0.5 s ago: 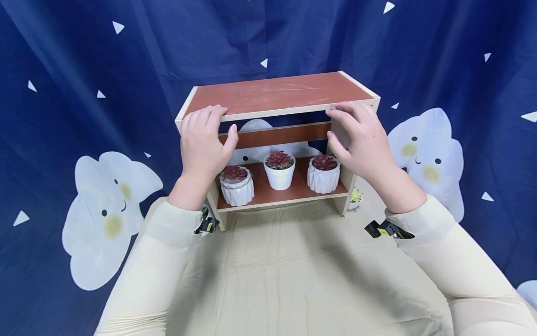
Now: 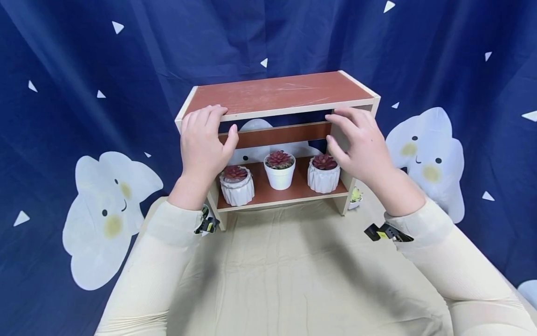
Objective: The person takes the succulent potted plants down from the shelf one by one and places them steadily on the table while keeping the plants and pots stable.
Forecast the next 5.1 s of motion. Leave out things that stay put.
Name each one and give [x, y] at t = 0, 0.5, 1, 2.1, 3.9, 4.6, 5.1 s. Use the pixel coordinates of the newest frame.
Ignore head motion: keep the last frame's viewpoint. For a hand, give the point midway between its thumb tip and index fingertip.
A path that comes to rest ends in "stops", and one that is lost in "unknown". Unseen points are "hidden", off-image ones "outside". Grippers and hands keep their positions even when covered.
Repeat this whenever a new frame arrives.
right hand: [327, 126] [327, 132] [325, 138] [320, 152] [322, 163] stops

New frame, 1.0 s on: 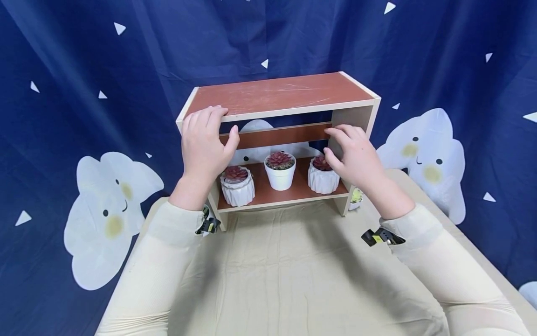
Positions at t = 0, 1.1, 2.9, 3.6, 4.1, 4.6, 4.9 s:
right hand: [326, 139] [320, 152] [323, 164] stops

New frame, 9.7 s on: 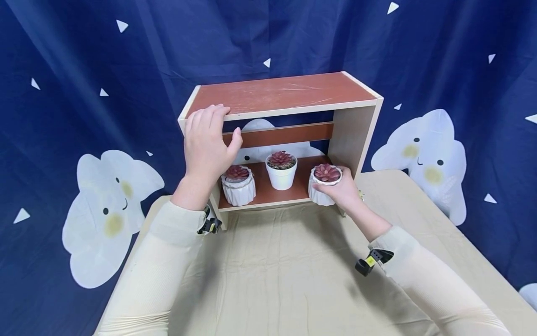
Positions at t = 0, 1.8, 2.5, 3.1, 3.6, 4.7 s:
red succulent in ribbed white pot: [325, 185] [336, 188] [344, 190] [353, 191] [362, 190] [377, 187]
right hand: [326, 177] [337, 179] [344, 181] [354, 181] [362, 181] [377, 179]

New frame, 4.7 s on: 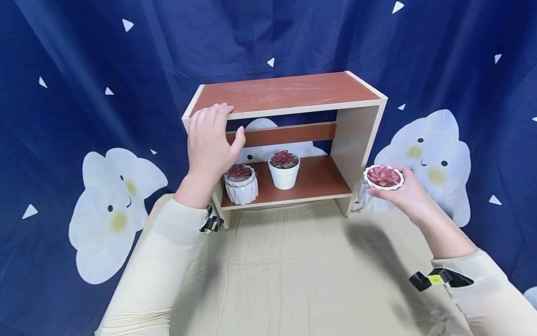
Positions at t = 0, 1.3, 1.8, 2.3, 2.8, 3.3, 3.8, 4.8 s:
red succulent in ribbed white pot: [380, 188] [390, 182] [392, 180] [391, 180] [391, 182] [390, 185] [388, 188] [385, 191]
right hand: [380, 179] [391, 173] [393, 173] [393, 173] [392, 173] [392, 176] [390, 178] [387, 183]

